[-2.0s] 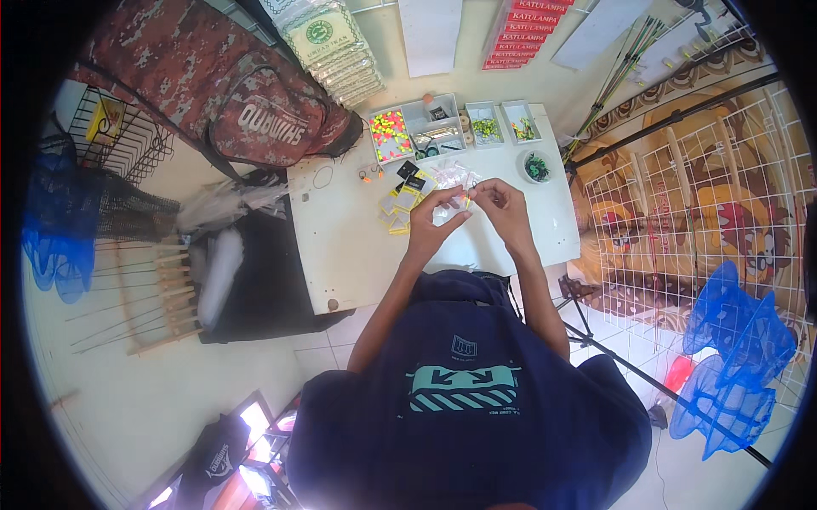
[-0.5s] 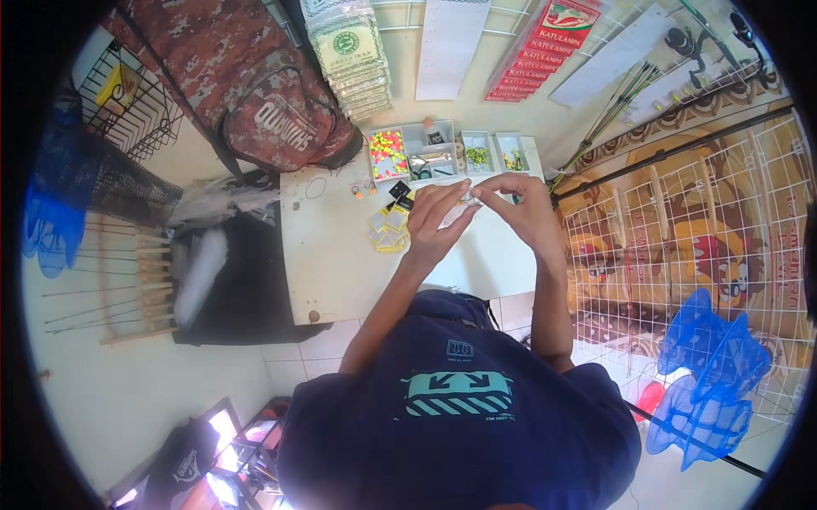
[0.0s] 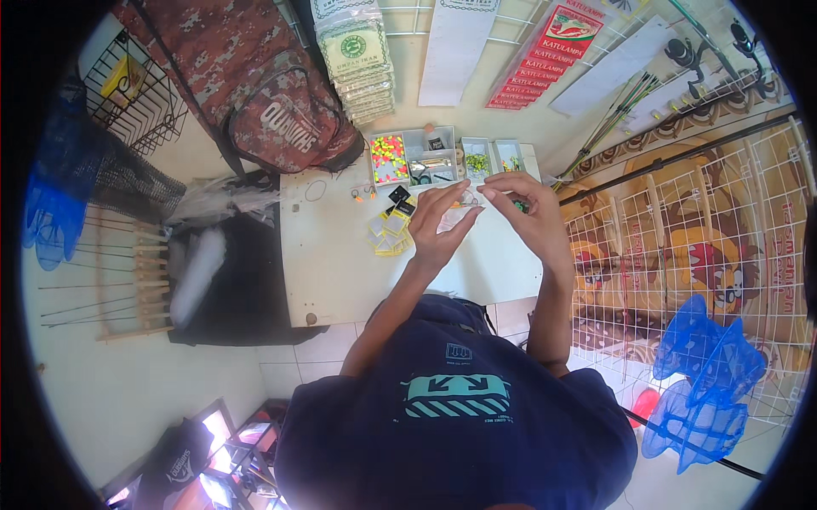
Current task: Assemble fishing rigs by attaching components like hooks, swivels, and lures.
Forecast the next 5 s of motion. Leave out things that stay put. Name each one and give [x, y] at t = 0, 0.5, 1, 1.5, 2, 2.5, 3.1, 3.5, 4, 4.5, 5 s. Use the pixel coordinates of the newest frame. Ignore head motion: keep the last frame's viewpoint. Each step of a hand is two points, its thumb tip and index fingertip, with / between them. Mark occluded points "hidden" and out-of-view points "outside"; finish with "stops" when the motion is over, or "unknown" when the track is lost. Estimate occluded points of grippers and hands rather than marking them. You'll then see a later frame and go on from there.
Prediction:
small clear plastic bag: [462, 204] [470, 208] [480, 209] [482, 213] [481, 218] [483, 222] [481, 218] [478, 217] [475, 226] [473, 223] [468, 213]
coiled fishing rig with orange-yellow float: [468, 199] [475, 203] [482, 209] [484, 212] [481, 218] [482, 226] [481, 218] [478, 218] [472, 228] [473, 226] [467, 213]
left hand: [476, 210]/[463, 187] [480, 214]/[474, 188] [487, 220]/[484, 197] [490, 223]/[484, 200] [487, 225]/[487, 203] [476, 223]/[479, 207] [473, 217]/[476, 209] [473, 213]/[476, 209] [474, 212]/[474, 211] [467, 210]/[468, 209] [482, 230]/[464, 193]
right hand: [489, 196]/[485, 189] [486, 214]/[484, 204] [490, 221]/[484, 208] [499, 220]/[496, 208] [494, 223]/[489, 213] [498, 215]/[491, 212] [497, 209]/[496, 205] [497, 210]/[490, 206] [490, 223]/[482, 216] [488, 215]/[485, 208] [491, 207]/[491, 202]

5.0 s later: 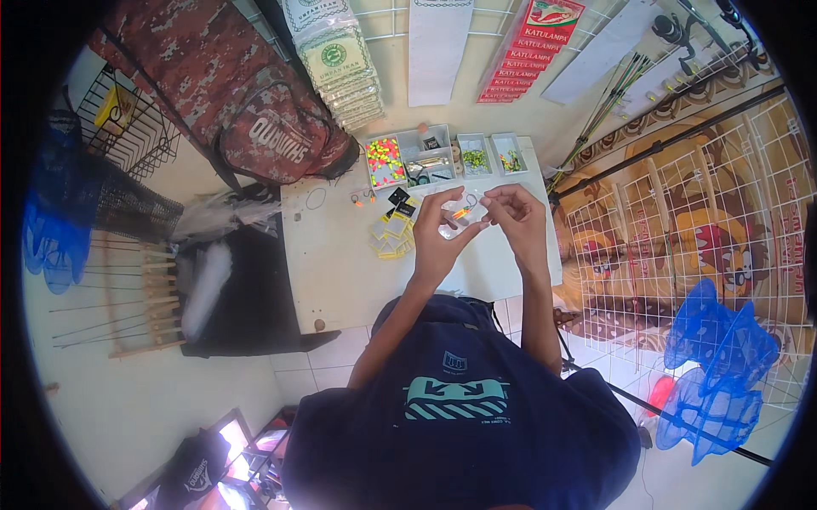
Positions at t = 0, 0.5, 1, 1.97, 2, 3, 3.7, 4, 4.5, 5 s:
small clear plastic bag: [465, 210] [461, 209] [461, 214] [460, 220] [460, 220] [456, 230] [428, 240] [402, 234] [345, 212] [343, 211]
coiled fishing rig with orange-yellow float: [463, 210] [459, 209] [460, 215] [458, 221] [459, 222] [456, 233] [429, 245] [401, 239] [345, 215] [343, 213]
left hand: [480, 226]/[459, 190] [474, 222]/[465, 192] [475, 225]/[468, 193] [476, 227]/[470, 198] [476, 228]/[470, 199] [453, 220]/[450, 217] [429, 233]/[428, 230] [399, 226]/[400, 224] [339, 210]/[334, 203] [351, 228]/[347, 213]
right hand: [487, 203]/[487, 197] [482, 211]/[484, 204] [480, 217]/[478, 207] [478, 221]/[474, 210] [478, 221]/[474, 210] [469, 219]/[481, 211] [436, 230]/[447, 221] [420, 222]/[425, 213] [432, 222]/[433, 216] [423, 224]/[421, 218]

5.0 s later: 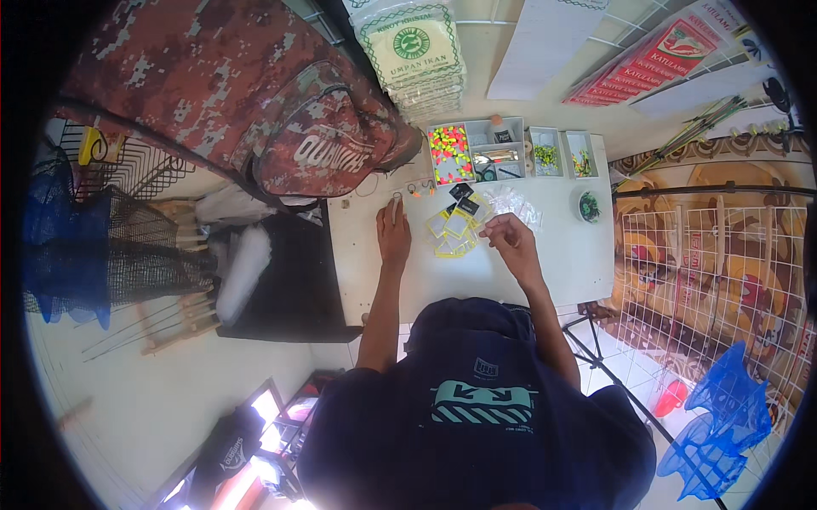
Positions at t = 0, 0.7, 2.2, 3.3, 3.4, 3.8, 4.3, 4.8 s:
left hand: [404, 217]/[400, 201] [405, 214]/[400, 195] [408, 210]/[399, 190] [413, 212]/[405, 190] [415, 214]/[409, 192] [427, 238]/[425, 218] [457, 259]/[457, 237] [454, 287]/[450, 269]
right hand: [491, 234]/[489, 226] [492, 235]/[492, 229] [497, 240]/[494, 233] [497, 241]/[495, 235] [498, 241]/[496, 236] [504, 245]/[502, 239] [526, 253]/[525, 244] [528, 231]/[533, 210]

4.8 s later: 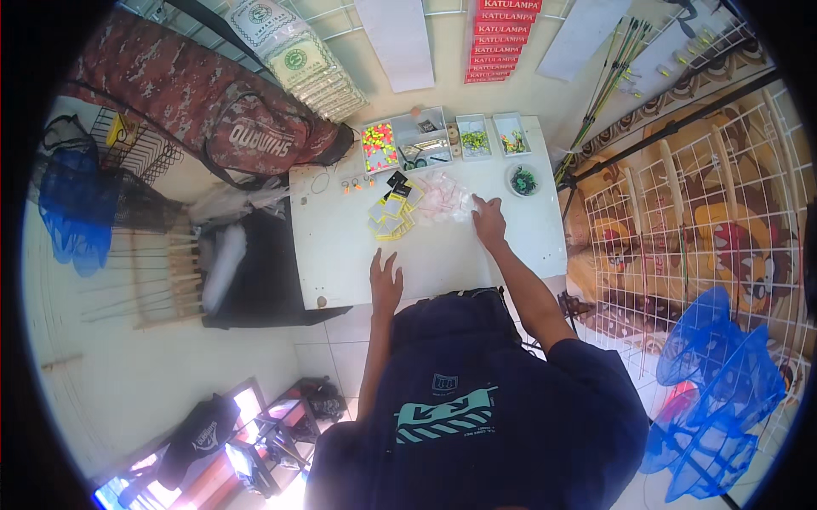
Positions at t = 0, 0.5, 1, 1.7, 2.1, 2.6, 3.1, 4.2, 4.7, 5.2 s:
small clear plastic bag: [468, 204] [490, 205] [469, 240] [480, 226] [473, 227] [474, 235] stops
left hand: [398, 270]/[394, 253] [412, 278]/[407, 265] [478, 243]/[471, 232] [476, 223]/[479, 225] [475, 227]/[473, 226] [475, 232]/[473, 235] [477, 235]/[475, 239] [481, 233]/[472, 231] stops
right hand: [473, 217]/[475, 196] [487, 206]/[490, 204] [475, 234]/[476, 231] [484, 226]/[486, 221] [480, 235]/[482, 227] stops

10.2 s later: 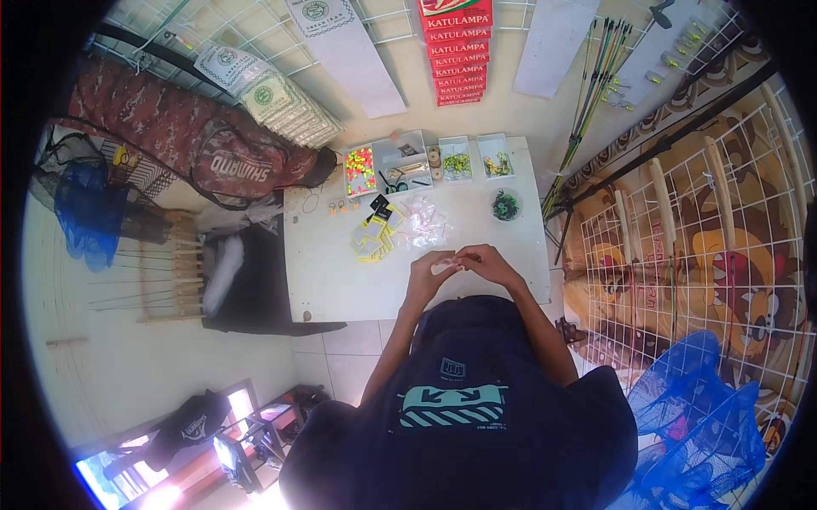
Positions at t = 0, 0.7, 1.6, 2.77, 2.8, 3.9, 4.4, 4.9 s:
small clear plastic bag: [446, 265] [447, 261] [419, 269] [417, 265] [417, 266] [424, 223] [432, 219] [434, 224]
coiled fishing rig with orange-yellow float: hidden hidden hidden [501, 160] [501, 160] [469, 184] [449, 210] [441, 214]
left hand: [459, 269]/[452, 254] [447, 264]/[448, 256] [425, 276]/[420, 261] [427, 273]/[416, 256] [427, 273]/[416, 256] [440, 228]/[430, 210] [445, 221]/[446, 206] [439, 218]/[439, 213]
right hand: [460, 261]/[455, 259] [455, 266]/[450, 263] [500, 170]/[499, 166] [503, 162]/[502, 157] [503, 162]/[502, 157] [479, 181]/[475, 178] [459, 217]/[455, 212] [448, 214]/[446, 209]

